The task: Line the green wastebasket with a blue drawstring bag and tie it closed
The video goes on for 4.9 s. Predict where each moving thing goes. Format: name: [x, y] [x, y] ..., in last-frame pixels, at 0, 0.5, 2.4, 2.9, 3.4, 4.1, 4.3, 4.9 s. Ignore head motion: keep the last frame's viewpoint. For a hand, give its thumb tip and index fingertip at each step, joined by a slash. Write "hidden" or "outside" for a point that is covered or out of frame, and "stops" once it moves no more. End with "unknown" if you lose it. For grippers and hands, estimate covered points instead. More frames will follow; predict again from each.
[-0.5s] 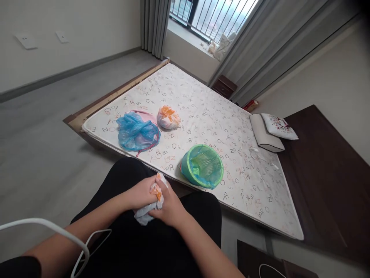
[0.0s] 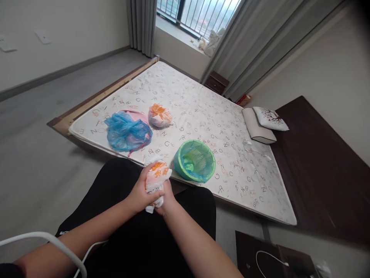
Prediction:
crumpled white and black plastic bags: [157, 182] [203, 176] [197, 171] [202, 176] [214, 185] [240, 206] stops
green mesh wastebasket: [195, 161] [195, 161] [182, 173] [187, 177] [187, 177] [189, 177] [187, 177] [182, 185]
blue drawstring bag: [195, 161] [195, 161] [195, 161] [195, 161] [195, 161] [186, 178] [184, 177] [186, 189]
left hand: [164, 190]/[155, 163] [175, 161]/[178, 164] [172, 181]/[168, 175] [176, 184]/[171, 180] [177, 182]/[171, 179] [171, 178]/[167, 174] [167, 169]/[163, 165] [182, 187]/[182, 179]
right hand: [155, 171]/[147, 167] [159, 185]/[164, 172] [175, 170]/[176, 167] [179, 171]/[182, 172] unknown

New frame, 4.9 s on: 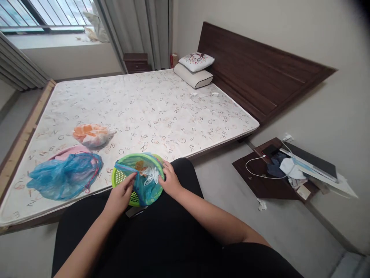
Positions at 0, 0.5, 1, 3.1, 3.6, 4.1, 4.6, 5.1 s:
green mesh wastebasket: [138, 179] [138, 175] [137, 174] [109, 162] stops
blue drawstring bag: [142, 179] [132, 174] [132, 175] [134, 157] [143, 164] [143, 158] stops
left hand: [134, 182]/[135, 174] [105, 180]/[107, 178] [118, 188]/[117, 185] [79, 146]/[108, 147] [143, 149]/[140, 132] [160, 163]/[160, 153] [155, 167]/[151, 143] [158, 170]/[156, 152]
right hand: [159, 176]/[159, 174] [157, 169]/[160, 168] [156, 164]/[156, 162] [155, 134]/[151, 133] [133, 161]/[132, 156] [137, 141]/[143, 147] [149, 132]/[154, 140] [165, 122]/[167, 133]

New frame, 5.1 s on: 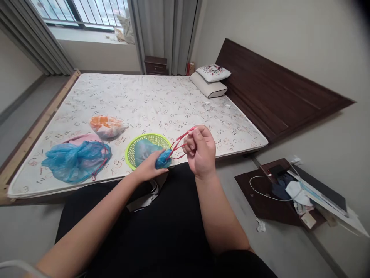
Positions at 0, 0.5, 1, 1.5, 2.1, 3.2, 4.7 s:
blue drawstring bag: [154, 154] [159, 160] [152, 161] [150, 159] [149, 158] [153, 163] [146, 157]
left hand: [167, 169]/[168, 152] [162, 150]/[164, 151] [144, 143]/[147, 145] [137, 143]/[142, 139] [99, 136]/[114, 138] [148, 155]/[149, 149] [173, 168]/[166, 173]
right hand: [194, 125]/[192, 135] [173, 140]/[169, 138] [172, 137]/[171, 138] [174, 137]/[172, 136] [193, 135]/[193, 146] [152, 145]/[154, 144] [158, 139]/[163, 144]

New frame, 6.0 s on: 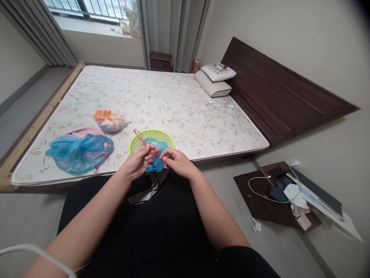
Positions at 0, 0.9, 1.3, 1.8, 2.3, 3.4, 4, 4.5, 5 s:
blue drawstring bag: [156, 158] [150, 159] [146, 160] [137, 160] [134, 161] [141, 162] [142, 161] [140, 164] [141, 152]
left hand: [153, 144]/[154, 148] [147, 147]/[148, 154] [142, 153]/[147, 156] [139, 161]/[146, 159] [134, 168]/[138, 160] [141, 178]/[149, 178] [133, 175]/[141, 176] [124, 173]/[133, 177] [135, 171]/[125, 156]
right hand: [163, 160]/[161, 160] [145, 155]/[146, 153] [144, 160]/[146, 165] [145, 160]/[147, 164] [144, 160]/[146, 164] [161, 137]/[161, 136] [152, 165]/[154, 164] [163, 160]/[162, 161] [153, 123]/[153, 130]

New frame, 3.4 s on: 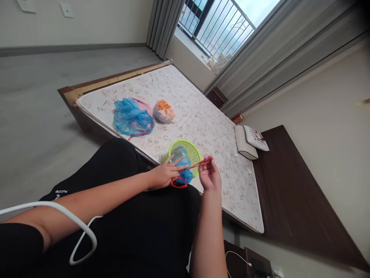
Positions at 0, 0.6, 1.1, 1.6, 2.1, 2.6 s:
blue drawstring bag: [182, 164] [181, 163] [181, 164] [187, 156] [205, 110] [162, 127]
left hand: [176, 176]/[180, 180] [172, 168]/[173, 173] [169, 163]/[168, 169] [166, 164]/[167, 147] [166, 172]/[172, 158] [164, 171]/[172, 158]
right hand: [210, 159]/[211, 158] [184, 172]/[184, 170] [200, 176]/[195, 175] [214, 146]/[210, 150] [270, 68]/[258, 70] [179, 133]/[179, 138]

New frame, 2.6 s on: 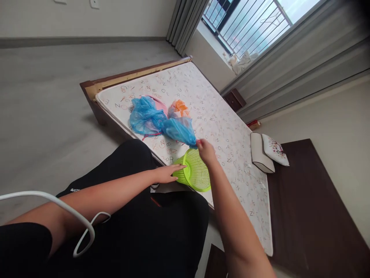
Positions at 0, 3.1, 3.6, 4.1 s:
green mesh wastebasket: [194, 170] [194, 167] [196, 164] [203, 171]
blue drawstring bag: [178, 130] [186, 135] stops
blue drawstring bag: [146, 117] hidden [150, 103] [150, 103]
pink cloth: [159, 105] hidden hidden [210, 169]
right hand: [197, 141]/[196, 145] [205, 188]/[203, 184] [206, 188]/[203, 184] [210, 191]/[206, 187]

